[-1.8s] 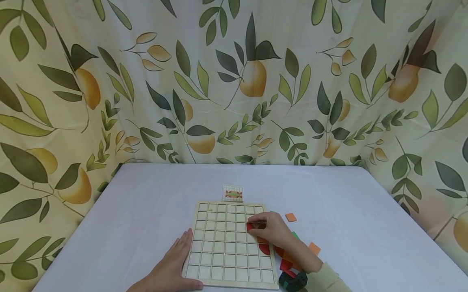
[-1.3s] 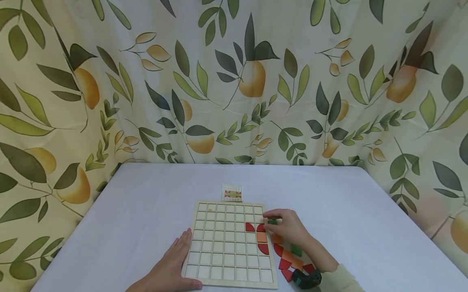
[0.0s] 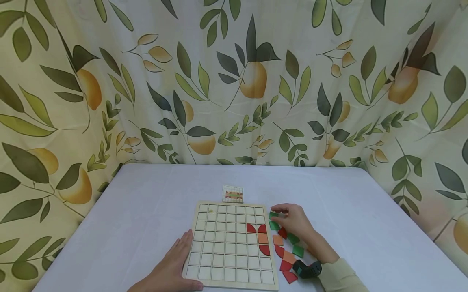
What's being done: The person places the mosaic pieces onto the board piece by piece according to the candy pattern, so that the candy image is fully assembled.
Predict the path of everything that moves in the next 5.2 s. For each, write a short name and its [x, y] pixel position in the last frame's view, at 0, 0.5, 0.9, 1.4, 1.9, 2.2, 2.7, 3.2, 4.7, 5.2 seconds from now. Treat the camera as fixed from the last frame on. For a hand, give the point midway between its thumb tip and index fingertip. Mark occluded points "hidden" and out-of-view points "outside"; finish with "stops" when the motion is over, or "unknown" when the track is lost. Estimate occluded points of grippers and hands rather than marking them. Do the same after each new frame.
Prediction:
green square tile: [273, 215] [273, 215] [275, 215] [274, 215] [274, 216] [274, 215] [273, 218] [267, 224] [253, 236] [252, 238]
right hand: [278, 213] [278, 212] [280, 212] [281, 214] [281, 215] [281, 214] [279, 217] [273, 223] [260, 236] [259, 237]

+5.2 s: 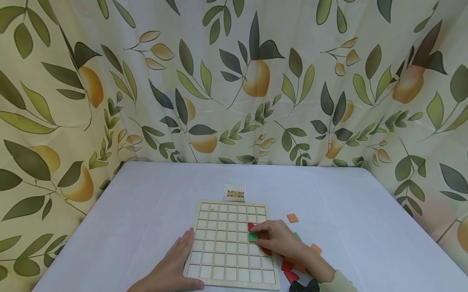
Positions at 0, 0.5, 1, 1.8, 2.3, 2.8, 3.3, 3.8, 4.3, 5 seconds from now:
right hand: [260, 236] [260, 236] [260, 236] [281, 233] [288, 232] [290, 232] [290, 230] [289, 229] [289, 229] [282, 229]

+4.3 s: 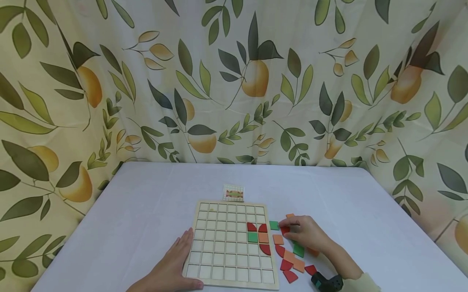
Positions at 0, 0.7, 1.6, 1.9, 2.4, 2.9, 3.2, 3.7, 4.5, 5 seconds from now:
red quarter-circle tile: [284, 230] [279, 228] [261, 243] [260, 244] [258, 246] [256, 247] stops
right hand: [288, 229] [281, 228] [264, 244] [263, 245] [262, 245] [261, 246] [259, 246] [258, 246] [268, 233] [280, 223]

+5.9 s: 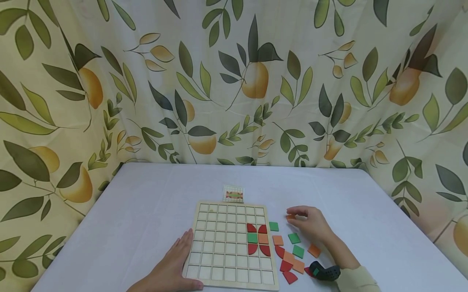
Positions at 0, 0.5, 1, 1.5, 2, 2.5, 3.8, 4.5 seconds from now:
orange square tile: [290, 217] [291, 218] [290, 218] [286, 219] [272, 219] [263, 221] [243, 224] [241, 226]
right hand: [294, 215] [297, 216] [297, 218] [292, 217] [279, 217] [269, 220] [250, 222] [248, 225]

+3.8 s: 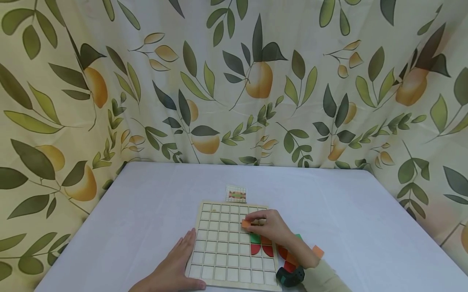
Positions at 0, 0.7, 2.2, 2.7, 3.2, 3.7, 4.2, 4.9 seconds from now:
right hand: [253, 222] [251, 225] [251, 226] [257, 225] [271, 229] [280, 225] [283, 225] [284, 226]

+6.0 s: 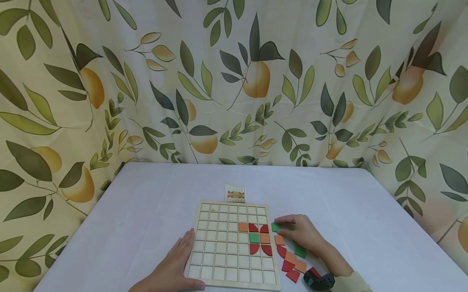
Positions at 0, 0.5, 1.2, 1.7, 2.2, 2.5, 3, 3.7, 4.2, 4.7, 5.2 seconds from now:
green square tile: [276, 227] [271, 225] [260, 228] [251, 232] [247, 236] stops
right hand: [282, 225] [277, 223] [266, 226] [258, 231] [254, 236] [252, 237] [251, 236] [250, 236] [250, 237] [252, 235] [265, 234]

